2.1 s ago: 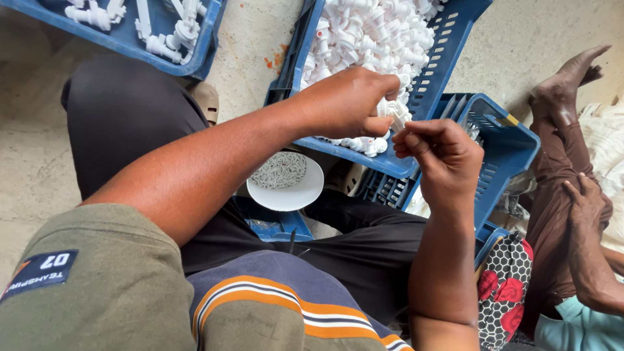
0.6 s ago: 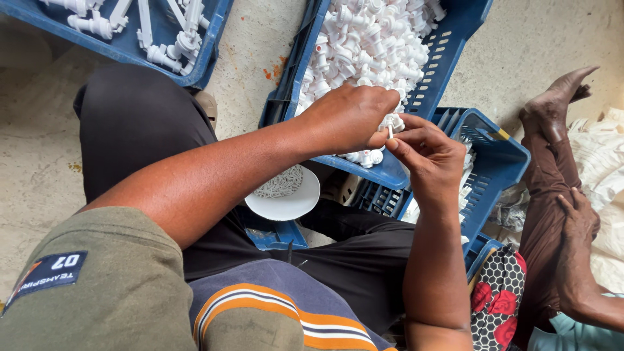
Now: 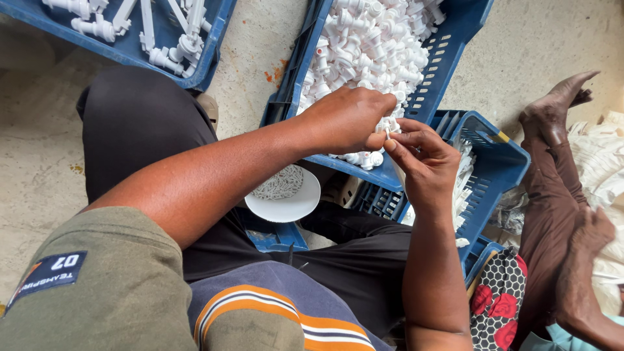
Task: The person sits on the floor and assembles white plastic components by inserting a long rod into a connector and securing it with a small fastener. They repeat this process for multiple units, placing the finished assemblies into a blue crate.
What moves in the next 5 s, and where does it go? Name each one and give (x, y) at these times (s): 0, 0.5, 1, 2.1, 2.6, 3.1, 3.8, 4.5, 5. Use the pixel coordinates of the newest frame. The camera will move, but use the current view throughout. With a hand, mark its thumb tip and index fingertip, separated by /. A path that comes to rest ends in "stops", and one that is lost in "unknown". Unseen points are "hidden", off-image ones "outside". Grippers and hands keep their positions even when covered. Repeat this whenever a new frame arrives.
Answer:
white connector and rod assembly: (389, 128) (387, 133) (395, 135) (408, 149) hidden hidden hidden hidden hidden
white plastic connector: hidden hidden hidden hidden hidden hidden hidden (405, 112) (422, 145)
long white plastic rod: hidden hidden hidden hidden hidden hidden hidden (507, 179) (428, 163)
left hand: (384, 143)/(379, 116) (382, 143)/(379, 118) (388, 152)/(391, 120) (383, 155)/(403, 132) unknown
right hand: (389, 143)/(393, 135) (388, 142)/(390, 139) (391, 148)/(406, 125) (396, 152)/(417, 143) (447, 125)/(470, 117) (537, 190)/(535, 189) (397, 214)/(415, 207) (494, 176)/(507, 155) (441, 134)/(430, 128)

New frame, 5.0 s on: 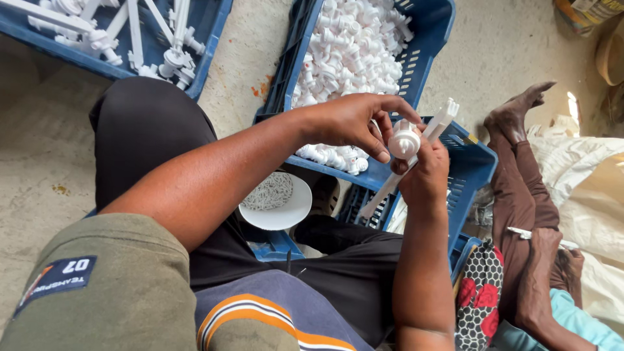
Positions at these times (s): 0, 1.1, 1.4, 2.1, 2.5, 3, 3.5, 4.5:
white plastic connector: (404, 141) (403, 104) (392, 117) (391, 132) (391, 133) (394, 134) (391, 135) (387, 134)
long white plastic rod: (409, 161) (417, 146) (411, 152) (401, 151) (402, 153) (399, 159) (401, 156) (390, 196)
left hand: (387, 164)/(418, 121) (409, 118)/(416, 93) (399, 139)/(417, 110) (392, 150)/(395, 126) (398, 151)/(404, 127) (399, 154)/(405, 131) (391, 153)/(403, 129) (392, 152)/(393, 131)
right hand: (420, 133)/(410, 128) (407, 153)/(414, 146) (402, 157)/(419, 133) (390, 154)/(399, 135) (393, 156)/(399, 137) (399, 158)/(410, 142) (394, 155)/(406, 142) (397, 155)/(396, 138)

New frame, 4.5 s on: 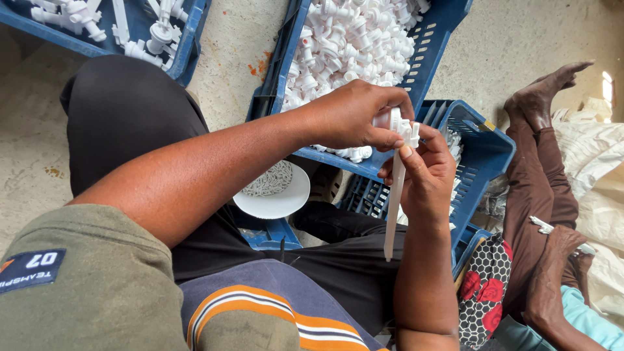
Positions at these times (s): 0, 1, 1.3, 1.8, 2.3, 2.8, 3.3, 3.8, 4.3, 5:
white plastic connector: (396, 124) (386, 125) (384, 128) (384, 129) (379, 124) (373, 126) (367, 129) (363, 130) (362, 137) (388, 151)
long white plastic rod: (396, 190) (385, 187) (374, 185) (377, 185) (378, 200) (373, 201) (370, 199) (373, 200) (372, 201) (389, 213)
left hand: (400, 144)/(403, 121) (389, 156)/(397, 126) (388, 159)/(398, 129) (383, 155)/(391, 128) (380, 153)/(385, 128) (373, 156)/(376, 135) (366, 158)/(373, 138) (368, 161)/(368, 136) (361, 160)/(365, 139) (384, 172)/(392, 153)
right hand: (406, 148)/(405, 128) (402, 144)/(399, 137) (398, 148)/(399, 142) (398, 145)/(395, 142) (395, 145)/(400, 146) (391, 147)/(394, 148) (387, 150)/(389, 149) (380, 149)/(384, 151) (408, 169)/(411, 168) (261, 172)/(257, 166)

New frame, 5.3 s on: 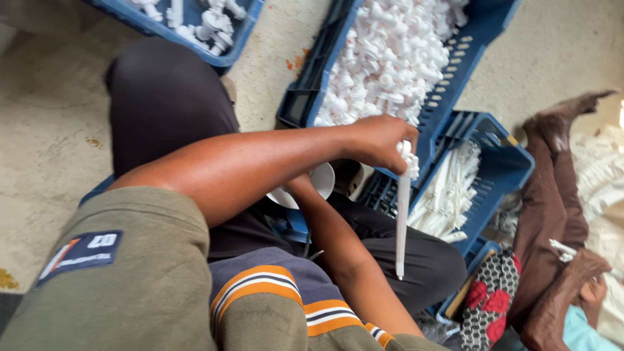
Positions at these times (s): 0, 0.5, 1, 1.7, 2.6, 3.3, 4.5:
white plastic connector: (405, 150) (406, 152) (409, 153) (413, 162) (419, 166) (421, 171) (434, 178)
long white plastic rod: (403, 214) (403, 216) (408, 218) (406, 221) (408, 219) (408, 218) (463, 192)
left hand: (401, 173)/(408, 154) (402, 176)/(407, 157) (405, 178)/(411, 154) (409, 180)/(414, 158) (413, 190)/(414, 161) (416, 187)/(415, 163) (429, 187)/(464, 170)
right hand: (278, 167)/(276, 161) (300, 195)/(298, 196) (421, 186)/(426, 180) (414, 184)/(423, 181) (417, 185)/(425, 180) (422, 187)/(427, 181) (420, 184)/(456, 179)

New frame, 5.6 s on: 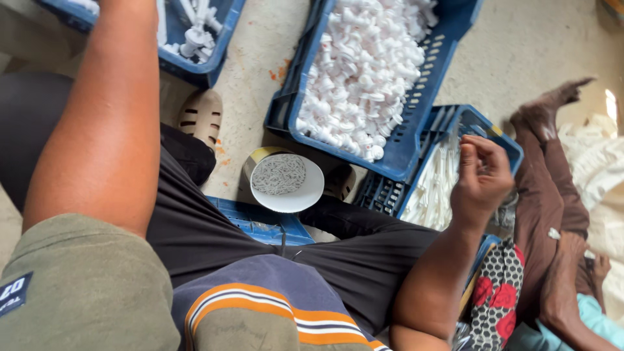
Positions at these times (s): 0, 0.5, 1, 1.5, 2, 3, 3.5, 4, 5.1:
long white plastic rod: hidden hidden hidden (524, 246) (429, 145) (414, 162) (428, 155) (441, 182) (372, 161)
blue crate of white connectors: (372, 78) (372, 78) (372, 78) (372, 78) (358, 84) (379, 73) (376, 75) (369, 82) (369, 82)
left hand: (263, 7)/outside (340, 89)/(347, 74) (325, 101)/(330, 94) (329, 93)/(328, 90) (329, 80)/(320, 61) (314, 73)/(303, 65) (324, 59)/(322, 57) (404, 71)/(405, 55) (396, 100)/(390, 84)
right hand: (466, 141)/(469, 139) (440, 194)/(443, 188) (409, 204)/(429, 197) (528, 241)/(545, 225) (415, 152)/(427, 158) (410, 145)/(416, 152) (420, 133)/(427, 134) (456, 161)/(456, 151) (390, 142)/(386, 129)

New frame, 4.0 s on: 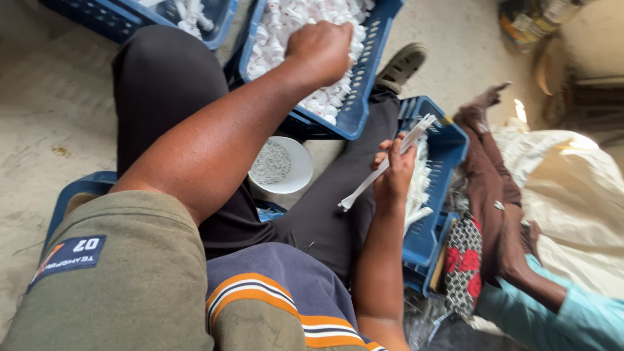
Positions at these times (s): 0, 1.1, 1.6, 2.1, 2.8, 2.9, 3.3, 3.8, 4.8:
white plastic connector: hidden (337, 63) (356, 122) (371, 118) (372, 98) (369, 97) (363, 111) (369, 114) (366, 119)
long white plastic rod: (388, 162) (324, 147) (356, 158) (372, 161) (389, 132) (385, 128) (372, 138) (376, 168) (373, 169)
left hand: (341, 54)/(342, 41) (339, 84)/(332, 71) (348, 116)/(355, 117) (376, 140)/(380, 112) (375, 117)/(392, 75) (373, 116)/(393, 75) (364, 122)/(378, 108) (379, 129)/(379, 111) (375, 134)/(376, 117)
right hand: (399, 140)/(399, 132) (338, 128)/(334, 117) (365, 141)/(373, 125) (370, 143)/(380, 132) (390, 140)/(393, 120) (387, 141)/(387, 121) (374, 144)/(369, 130) (378, 145)/(369, 130) (376, 148)/(376, 130)

